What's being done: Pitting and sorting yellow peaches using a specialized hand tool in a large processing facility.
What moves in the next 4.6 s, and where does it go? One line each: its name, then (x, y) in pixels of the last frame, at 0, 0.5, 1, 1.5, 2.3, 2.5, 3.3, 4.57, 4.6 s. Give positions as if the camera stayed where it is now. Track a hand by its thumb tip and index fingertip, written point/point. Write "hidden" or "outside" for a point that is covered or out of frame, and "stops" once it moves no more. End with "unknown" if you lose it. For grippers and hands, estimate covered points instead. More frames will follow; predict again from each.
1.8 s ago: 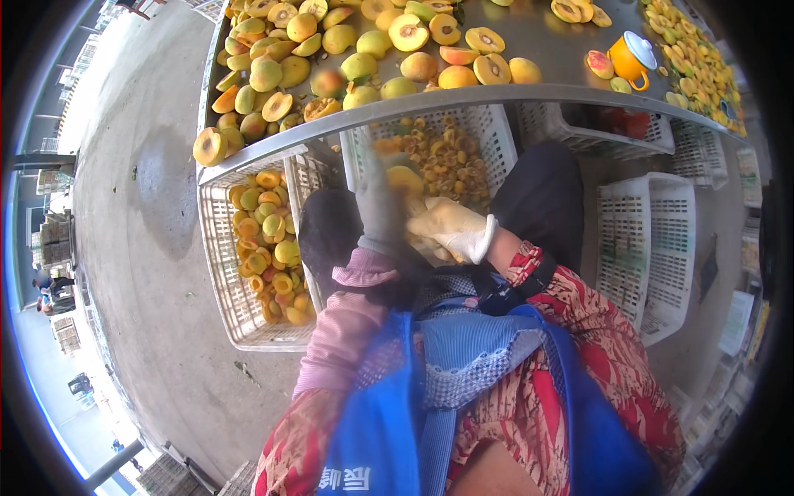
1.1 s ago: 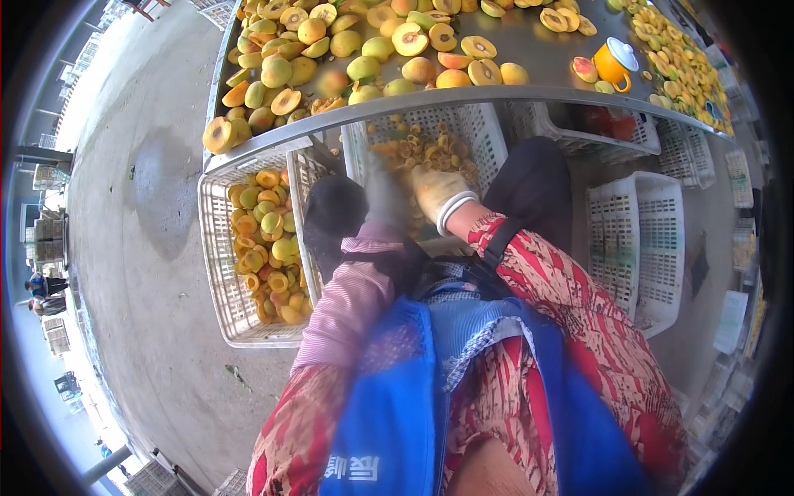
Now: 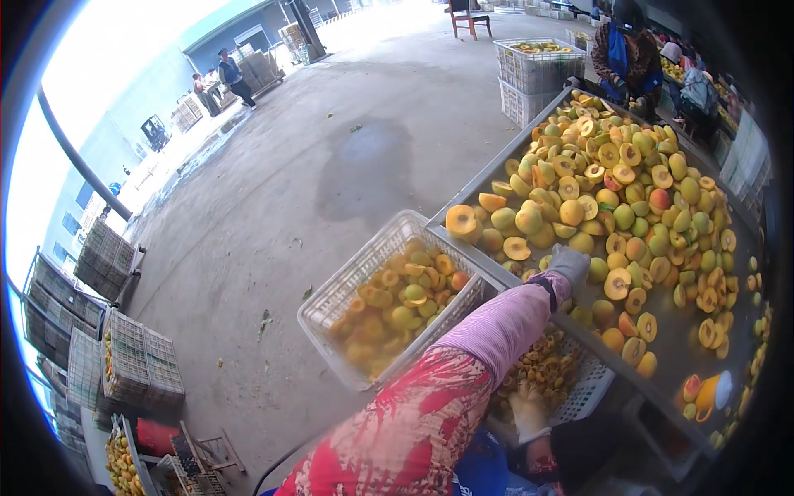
metal pitting tool: hidden (530, 362) (521, 364) (520, 370) (523, 374) (517, 380) (517, 383) (522, 393) (521, 393)
greenish-yellow peach half: (578, 270) (517, 327) (526, 353) (525, 356) (527, 361) (524, 365) (528, 370) (535, 378) (535, 379)
left hand: (581, 280)/(580, 266) (509, 291)/(531, 308) (518, 325)/(531, 331) (518, 325)/(533, 333) (530, 336)/(536, 344) (529, 340)/(534, 343) (535, 341)/(539, 346) (542, 367)/(543, 368) (541, 370)/(545, 364)
right hand: (515, 395)/(522, 383) (515, 382)/(515, 381) (509, 377)/(523, 373) (509, 380)/(521, 377) (518, 384)/(521, 378) (503, 384)/(511, 379) (505, 386)/(514, 385) (513, 399)/(513, 408) (515, 399)/(515, 405)

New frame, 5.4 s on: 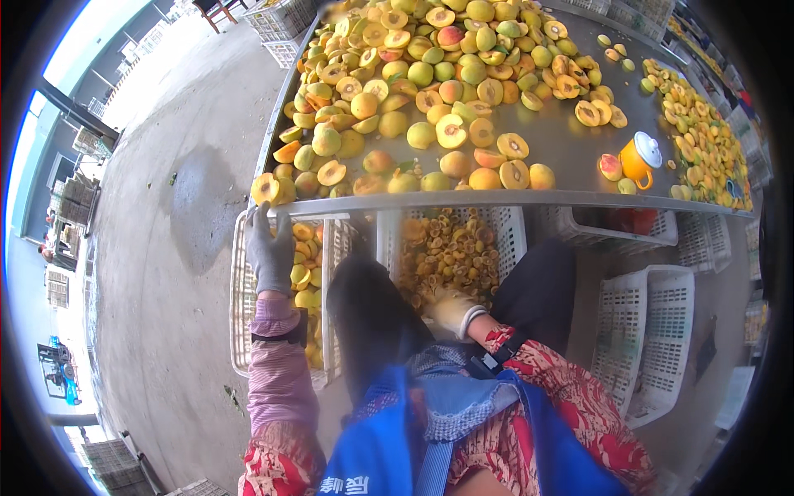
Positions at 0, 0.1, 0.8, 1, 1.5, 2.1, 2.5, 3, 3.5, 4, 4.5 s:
metal pitting tool: hidden hidden hidden (487, 218) (443, 239) (425, 267) (425, 273) (432, 279) (441, 284) (439, 286) hidden
pale yellow peach half: (452, 130) (452, 130) (449, 121) (444, 146) (414, 248) (409, 259) (416, 258) (426, 262) (437, 265) (439, 268) (403, 249)
left hand: (283, 215)/(266, 204) (335, 177)/(326, 166) (464, 141)/(462, 121) (459, 157)/(453, 132) (392, 227)/(412, 217) (403, 240)/(412, 232) (407, 243)/(418, 239) (416, 241)/(430, 249) (433, 242)/(446, 252) (431, 243)/(447, 257) (394, 221)/(397, 216)
right hand: (430, 310)/(425, 299) (425, 314)/(420, 300) (434, 280)/(437, 273) (473, 237)/(484, 221) (434, 261)/(438, 265) (422, 288)/(423, 285) (423, 278)/(427, 282) (425, 299)/(432, 302) (443, 306)/(453, 305) (443, 305)/(457, 308) (456, 285)/(457, 277)

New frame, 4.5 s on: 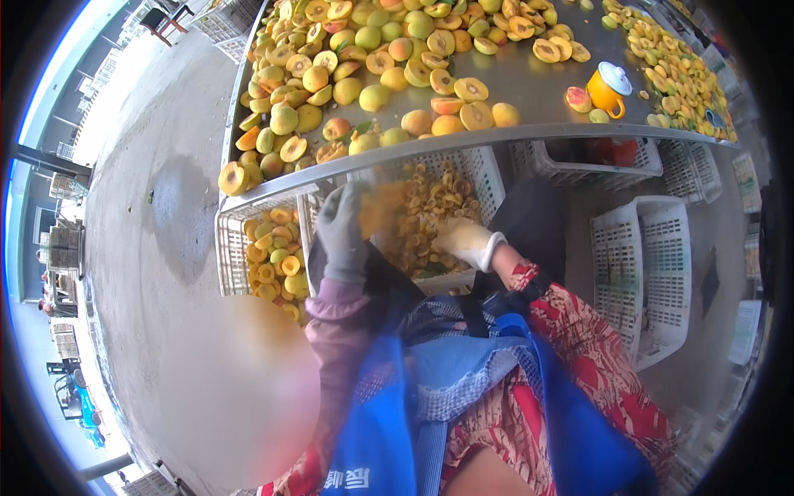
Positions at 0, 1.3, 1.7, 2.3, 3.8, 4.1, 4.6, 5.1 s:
metal pitting tool: hidden hidden hidden hidden hidden (462, 189) (423, 222) hidden
yellow peach half: hidden (403, 78) hidden hidden hidden (422, 191) (410, 208) (405, 211)
left hand: (353, 187)/(357, 182) (409, 93)/(405, 71) unknown
right hand: (431, 241)/(432, 234) (496, 177)/(502, 148) (546, 180)/(558, 154) (516, 210)/(533, 188) (425, 203)/(432, 182) (453, 205)/(452, 214) (416, 232)/(426, 225) (406, 243)/(410, 232)

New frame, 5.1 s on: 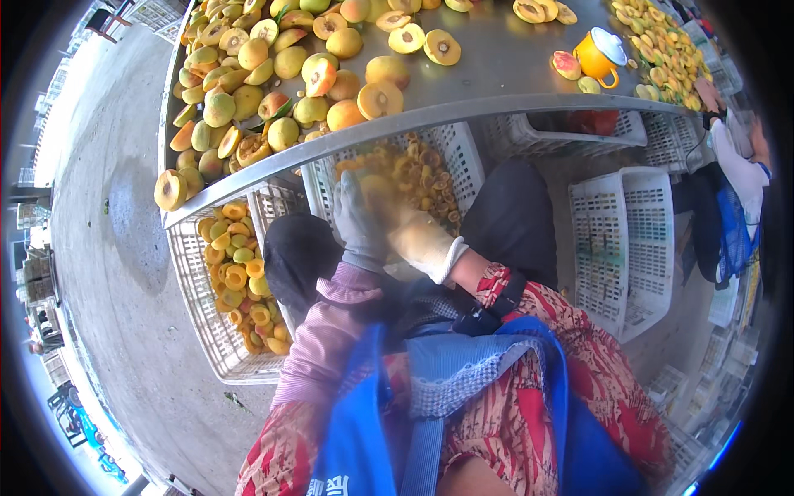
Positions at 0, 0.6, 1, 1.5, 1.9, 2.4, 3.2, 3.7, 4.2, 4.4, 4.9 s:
metal pitting tool: hidden hidden hidden (399, 238) (414, 234) (435, 230) (413, 191) (386, 189) (383, 229) stops
yellow peach half: (377, 195) (385, 201) (387, 202) (398, 214) (407, 232) (366, 211) hidden hidden hidden hidden hidden
red-blushed peach half: (319, 77) (319, 77) (319, 77) (319, 77) (319, 77) (319, 77) (341, 73) (373, 232) stops
left hand: (361, 188)/(353, 174) (354, 180)/(371, 176) (359, 172)/(377, 176) (380, 185)/(398, 192) (414, 222)/(418, 211) (374, 207)/(358, 182) (338, 109)/(334, 81) (351, 197)/(362, 183) (328, 201)/(358, 193) (326, 203)/(354, 196) (344, 197)/(365, 196)
right hand: (381, 232)/(384, 218) (391, 248)/(382, 227) (386, 241)/(400, 256) (406, 259)/(420, 267) (417, 274)/(431, 282) (441, 250)/(450, 271) (409, 209)/(403, 215) (377, 216)/(378, 204) (381, 257)/(394, 238) (377, 261)/(385, 249) (378, 257)/(384, 251)

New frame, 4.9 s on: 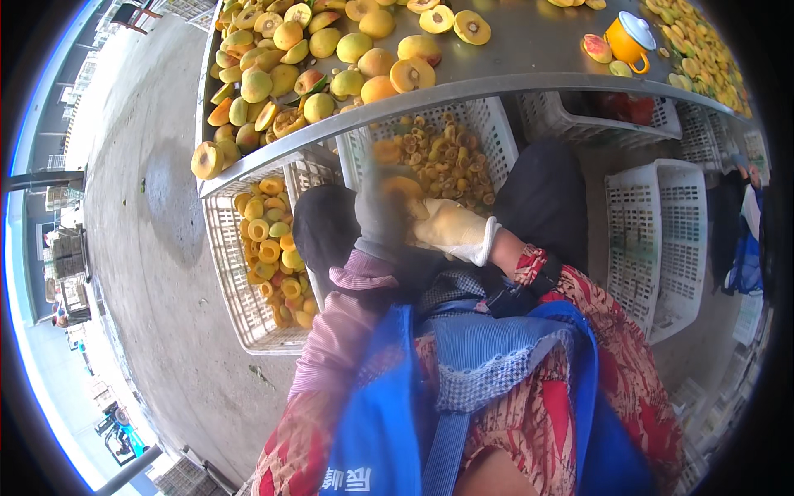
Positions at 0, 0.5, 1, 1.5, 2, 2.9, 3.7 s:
metal pitting tool: (414, 208) (416, 217) (422, 218) (432, 193) (424, 183) (393, 197) (412, 196)
red-blushed peach half: (401, 192) (412, 195) (424, 196) hidden hidden hidden hidden
orange-yellow peach half: (412, 76) (412, 76) (412, 76) (412, 76) (405, 69) (361, 189) (391, 182)
left hand: (376, 167)/(397, 169) (385, 167)/(405, 168) (385, 159)/(408, 157) (257, 207)/(246, 194) (412, 76)/(391, 68) (350, 160)/(377, 149) (349, 173)/(374, 163)
right hand: (408, 228)/(415, 225) (414, 237)/(427, 247) (436, 235)/(449, 247) (431, 212)/(440, 218) (426, 205)/(430, 209) (413, 214)/(410, 210) (413, 216)/(416, 210)

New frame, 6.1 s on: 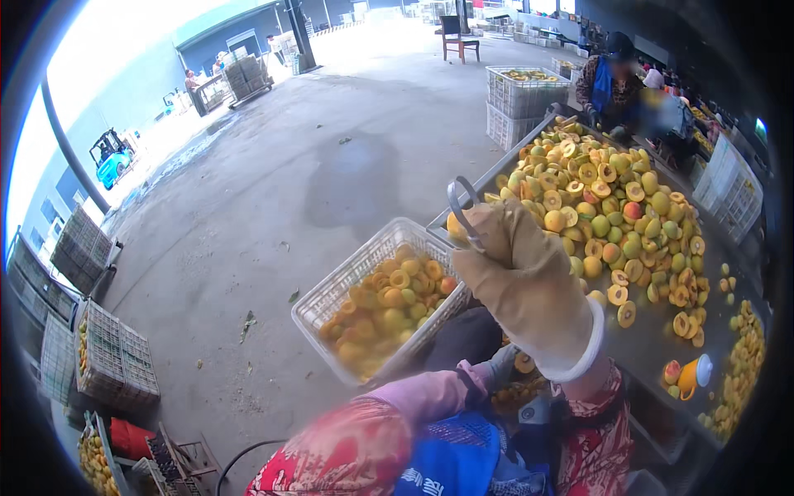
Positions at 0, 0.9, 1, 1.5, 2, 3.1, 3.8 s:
metal pitting tool: (465, 213) (524, 367) (515, 360) (522, 357) (524, 354) (510, 372) (512, 366)
orange-yellow peach half: (524, 362) (525, 351) (513, 342) (516, 353) (510, 362) (513, 356) (513, 355)
left hand: (517, 337)/(525, 340) (520, 331)/(531, 335) (512, 320)/(527, 326) (522, 344)/(528, 344) (515, 345)/(525, 352) (506, 327)/(518, 340) (508, 327)/(521, 340)
right hand: (473, 279)/(479, 256) (514, 376)/(514, 376) (508, 373)/(509, 377) (515, 370)/(524, 365) (521, 361)/(529, 353) (498, 379)/(507, 378) (504, 373)/(503, 376)

